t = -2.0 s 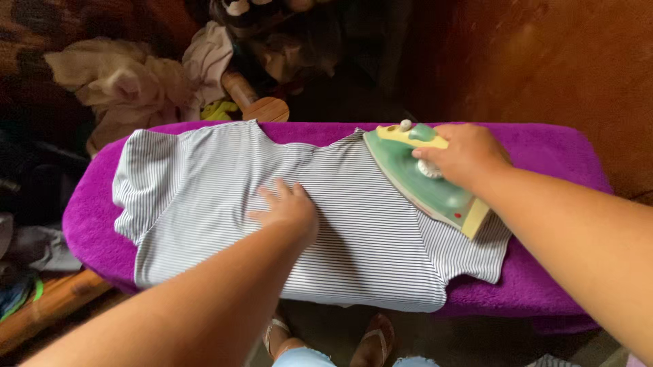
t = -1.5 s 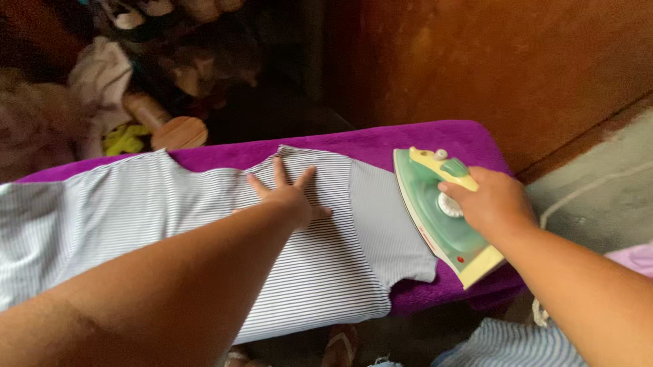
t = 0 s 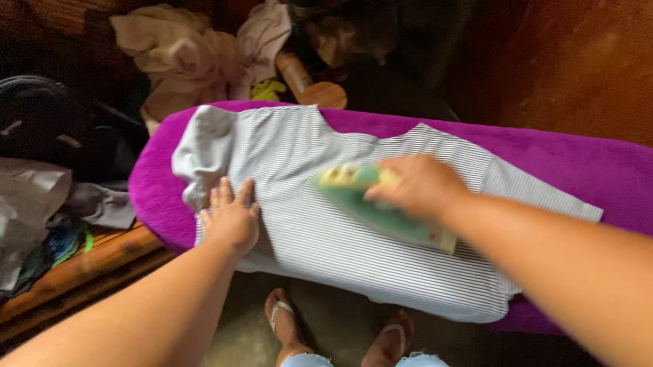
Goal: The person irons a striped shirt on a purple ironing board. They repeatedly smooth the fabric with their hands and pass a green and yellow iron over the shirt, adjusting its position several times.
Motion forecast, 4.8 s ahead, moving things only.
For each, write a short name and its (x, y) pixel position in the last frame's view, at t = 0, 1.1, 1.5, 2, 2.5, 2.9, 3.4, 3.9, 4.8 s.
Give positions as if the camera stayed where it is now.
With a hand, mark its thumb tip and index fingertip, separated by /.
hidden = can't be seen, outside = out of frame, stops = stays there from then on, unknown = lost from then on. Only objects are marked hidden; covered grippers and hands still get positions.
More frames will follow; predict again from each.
green and yellow iron: (386, 206) (340, 158) (297, 175) (286, 159) (259, 152) (256, 149) (260, 181) (242, 154) (320, 169)
thin-striped short-sleeved shirt: (352, 219) (344, 211) (336, 209) (334, 205) (325, 205) (309, 199) (335, 207) (345, 199) (340, 203)
left hand: (257, 204)/(249, 176) (229, 150)/(221, 137) (236, 135)/(236, 137) (205, 129)/(205, 136) (198, 131)/(199, 137) (213, 162)/(219, 162) (216, 162)/(210, 168) (206, 150)/(207, 161) (207, 144)/(205, 157)
right hand: (368, 196)/(374, 183) (326, 139)/(339, 130) (287, 159)/(299, 144) (277, 143)/(288, 128) (246, 138)/(258, 123) (240, 132)/(256, 119) (247, 170)/(259, 157) (226, 140)/(240, 124) (311, 154)/(323, 141)

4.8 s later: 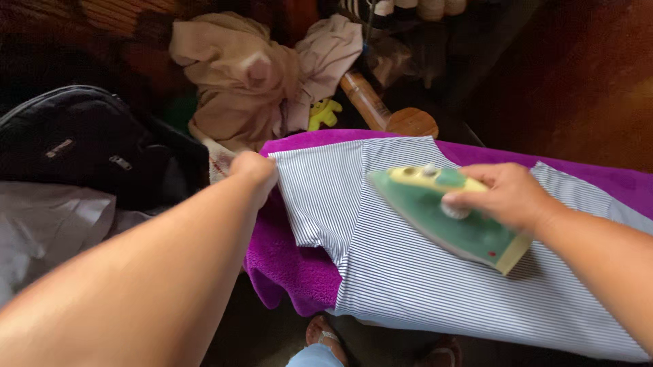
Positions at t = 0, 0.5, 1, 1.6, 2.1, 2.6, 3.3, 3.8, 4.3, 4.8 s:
green and yellow iron: (449, 214) (384, 210) (395, 217) (494, 246) (627, 264) (645, 282) outside outside outside outside
thin-striped short-sleeved shirt: (464, 250) (469, 253) (479, 261) (480, 246) (480, 246) (480, 246) (480, 246) (452, 256) (462, 258) (439, 252)
left hand: (281, 162)/(273, 176) (306, 242)/(304, 249) (306, 244)/(306, 248) (407, 233)/(394, 187) (384, 227)/(390, 186) (517, 282)/(511, 225) (585, 272)/(571, 230) (533, 175)/(502, 168) (532, 162)/(516, 172) (514, 158)/(491, 169)
right hand: (445, 198)/(446, 180) (370, 199)/(371, 181) (385, 206)/(383, 185) (494, 228)/(496, 212) (629, 239)/(644, 245) (651, 264)/(652, 252) outside outside outside outside

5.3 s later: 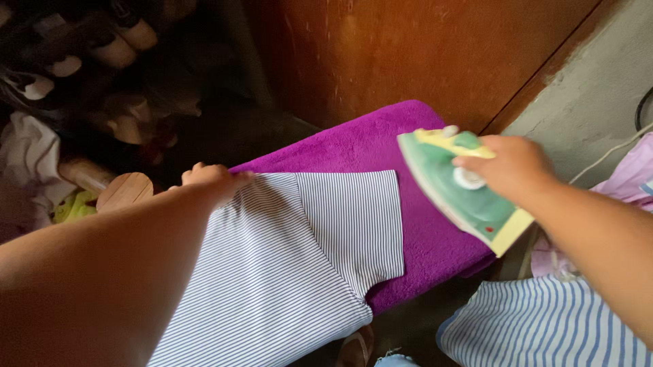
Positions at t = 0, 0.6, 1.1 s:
green and yellow iron: (465, 188) (430, 171) (415, 190)
thin-striped short-sleeved shirt: (230, 285) (212, 322) (184, 330)
left hand: (252, 176)/(226, 186) (206, 305)/(211, 294) (174, 318)/(175, 307)
right hand: (457, 165)/(471, 157) (440, 126)/(425, 149) (429, 162)/(437, 168)

